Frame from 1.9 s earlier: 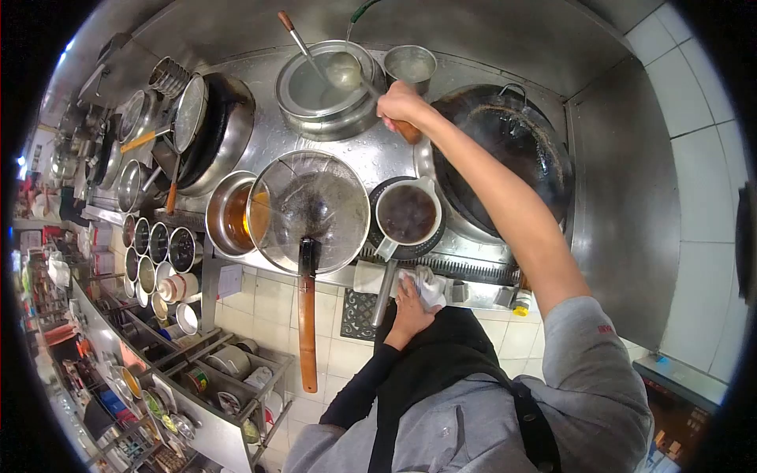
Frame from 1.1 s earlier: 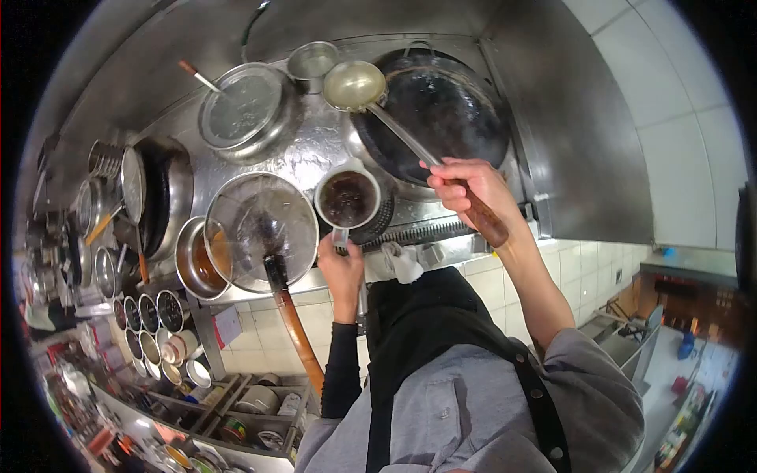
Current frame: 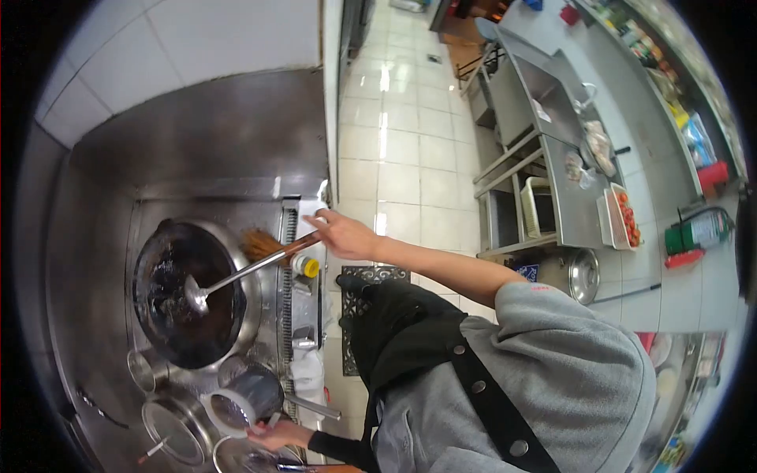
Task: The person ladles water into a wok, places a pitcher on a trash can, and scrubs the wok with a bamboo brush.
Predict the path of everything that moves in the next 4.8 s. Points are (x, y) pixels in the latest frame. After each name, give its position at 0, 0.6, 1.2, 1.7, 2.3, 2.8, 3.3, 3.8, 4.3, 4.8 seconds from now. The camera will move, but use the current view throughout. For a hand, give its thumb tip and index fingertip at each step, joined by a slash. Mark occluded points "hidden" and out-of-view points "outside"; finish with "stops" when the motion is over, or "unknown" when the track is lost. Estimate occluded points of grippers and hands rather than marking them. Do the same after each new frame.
steel ladle with wooden handle: (246, 271) (264, 232) stops
translucent plastic pitcher: (244, 400) (270, 377) (465, 120) (495, 44) (510, 11) (514, 5) (518, 19) (519, 22) hidden hidden
left hand: (247, 430)/(245, 425) (295, 439)/(286, 437) (463, 102)/(464, 112) (487, 27)/(487, 30) outside/(501, 1) outside/(507, 1) (512, 15)/(512, 16) (508, 15)/(507, 14) (538, 30)/(537, 28) outside
right hand: (321, 238)/(309, 217) (487, 278)/(486, 282) (509, 209)/(503, 208) (501, 250)/(500, 254) (496, 127)/(491, 131) (484, 106)/(479, 110) (490, 55)/(486, 59) (444, 71)/(443, 71) (442, 74)/(440, 79) (444, 124)/(441, 131)

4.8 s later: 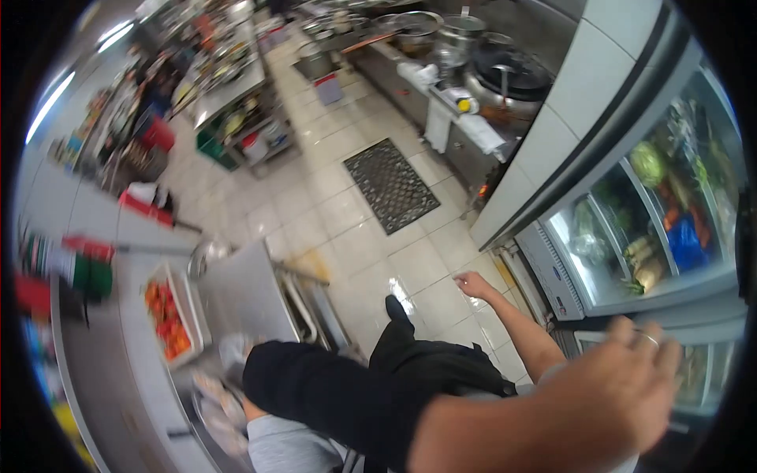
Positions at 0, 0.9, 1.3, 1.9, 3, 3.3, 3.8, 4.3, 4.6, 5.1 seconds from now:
steel ladle with wooden handle: (505, 80) (505, 80) (495, 85) (495, 41) (454, 4) (477, 21) outside outside outside (437, 5)
left hand: (631, 391)/(638, 373) (398, 90)/(398, 100) (440, 133)/(441, 136) (460, 150)/(459, 155) (345, 87)/(347, 93) (344, 80)/(343, 86) (344, 76)/(347, 80) (336, 74)/(339, 80) stops
right hand: (460, 282)/(457, 278) (458, 93)/(462, 90) (487, 88)/(497, 88) (475, 40)/(478, 41) (450, 4)/(448, 6) (461, 20)/(463, 24) (447, 9)/(452, 10) outside outside (440, 3)/(438, 7)

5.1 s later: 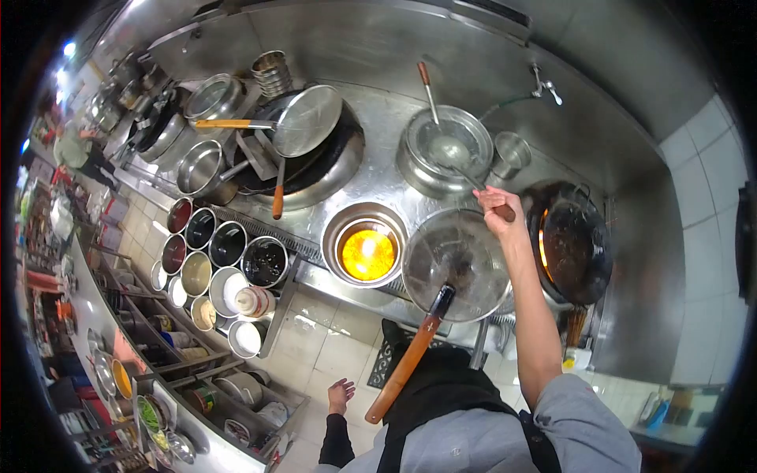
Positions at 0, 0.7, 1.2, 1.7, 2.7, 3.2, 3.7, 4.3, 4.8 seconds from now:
steel ladle with wooden handle: (470, 179) (645, 294) (666, 300) (531, 179) (653, 281) (629, 303) (617, 296) (604, 357) (615, 344)
left hand: (343, 384)/(346, 379) (372, 395)/(374, 395) (401, 405)/(397, 404) (386, 410)/(384, 404) (448, 397)/(445, 388) (457, 417)/(455, 409) (431, 433)/(431, 437) (461, 374)/(451, 369) (462, 374)/(447, 369)
right hand: (491, 186)/(476, 188) (614, 325)/(608, 317) (628, 347)/(633, 333) (512, 199)/(512, 203) (627, 310)/(622, 301) (614, 323)/(611, 320) (598, 324)/(599, 322) (572, 383)/(574, 382) (571, 354)/(576, 352)

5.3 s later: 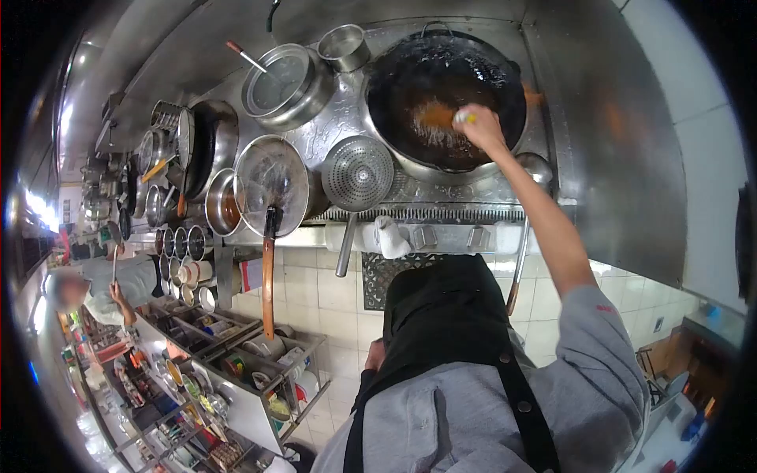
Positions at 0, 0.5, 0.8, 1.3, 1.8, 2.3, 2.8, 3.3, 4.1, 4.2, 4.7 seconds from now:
bamboo wok brush: (444, 117) (483, 111) (413, 89) (434, 67) (504, 81) (467, 127) (400, 109) (495, 132) (532, 97) (534, 66) (441, 91)
perforated steel skimmer: (357, 174) (357, 174) (357, 174) (357, 174) (357, 174) (357, 174) (361, 182) (372, 185) (398, 91) (420, 104) (438, 120)
left hand: (389, 340)/(388, 335) (389, 333)/(389, 323) (381, 309)/(380, 302) (387, 319)/(386, 310) (383, 321)/(381, 315) (335, 271)/(334, 270) (352, 251)/(362, 249) (354, 286)/(360, 278) (393, 153)/(392, 157) (403, 153)/(403, 157) (398, 161)/(399, 166)
right hand: (457, 122)/(464, 112) (493, 133)/(492, 116) (426, 111)/(433, 101) (440, 95)/(448, 83) (499, 115)/(499, 95) (486, 151)/(487, 134) (413, 124)/(421, 109) (514, 149)/(511, 130) (550, 134)/(547, 110) (540, 113)/(537, 87) (485, 104)/(469, 88)

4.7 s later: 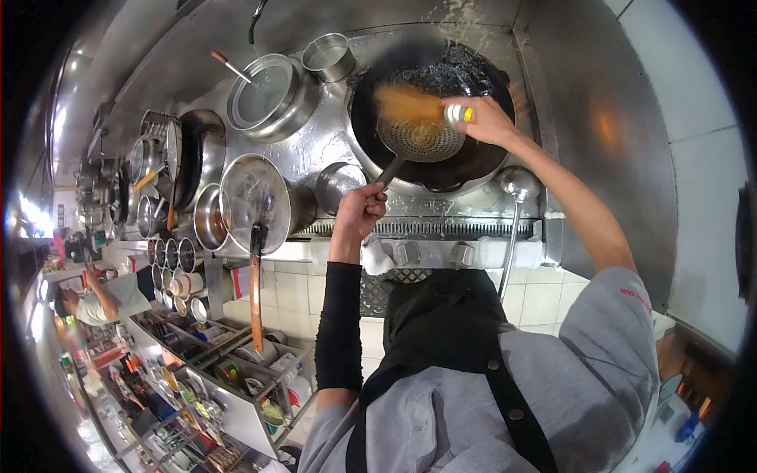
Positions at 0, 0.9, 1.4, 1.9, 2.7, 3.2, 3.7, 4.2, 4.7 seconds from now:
bamboo wok brush: (422, 109) (402, 126) (467, 155) (399, 141) (472, 146) (397, 149) (546, 111) (493, 159) (435, 193)
perforated steel skimmer: (421, 136) (406, 127) (364, 110) (340, 183) (340, 199) stops
white cloth: (376, 257) (376, 257) (376, 257) (376, 257) (376, 257) (372, 254) (427, 202) (414, 213) (382, 206)
large black wok: (432, 116) (432, 116) (432, 116) (432, 116) (432, 116) (432, 116) (432, 116) (427, 127) (417, 125)
left hand: (377, 184)/(377, 189) (385, 189)/(384, 193) (365, 213)/(345, 195) (341, 274)/(348, 275) (352, 311)/(347, 303) (376, 250)/(368, 245) (419, 182)/(434, 188) (416, 203)/(418, 205) (392, 206)/(383, 215)
right hand: (467, 123)/(451, 106) (431, 149)/(433, 132) (498, 170)/(492, 146) (422, 160)/(427, 145) (488, 162)/(487, 144) (429, 169)/(431, 157) (559, 169)/(572, 142) (512, 216)/(527, 193) (466, 222)/(470, 207)

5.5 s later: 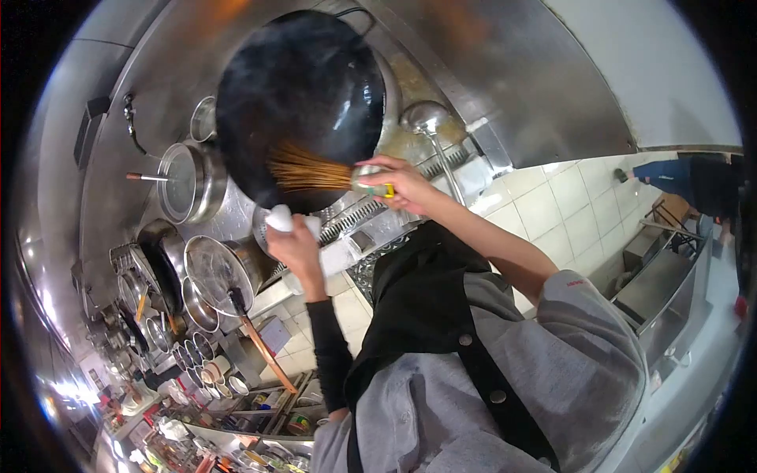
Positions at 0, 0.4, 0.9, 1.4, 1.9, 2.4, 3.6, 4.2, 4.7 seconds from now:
steel ladle with wooden handle: (445, 163) (445, 163) (439, 173) (228, 188) (156, 234) (136, 128) (163, 237) (160, 261) (220, 230)
bamboo wok brush: (325, 174) (431, 155) (405, 164) stops
white cloth: (286, 220) (311, 209) (327, 247) (324, 256) (332, 261) stops
large black wok: (300, 112) (301, 134) (304, 111) stops
left hand: (295, 214)/(283, 215) (302, 198)/(306, 198) (324, 239)/(320, 238) (325, 260)/(303, 261) (292, 356)/(307, 347) (266, 349)/(270, 335) (374, 370)/(374, 367) (334, 343)/(340, 345) (373, 341)/(374, 344)
right hand: (366, 180)/(360, 167) (463, 183)/(457, 170) (461, 233)/(470, 230) (321, 235)/(323, 233) (175, 220)/(178, 223) (174, 138)/(178, 134) (172, 225)/(175, 224) (191, 235)/(192, 242) (313, 219)/(306, 215)

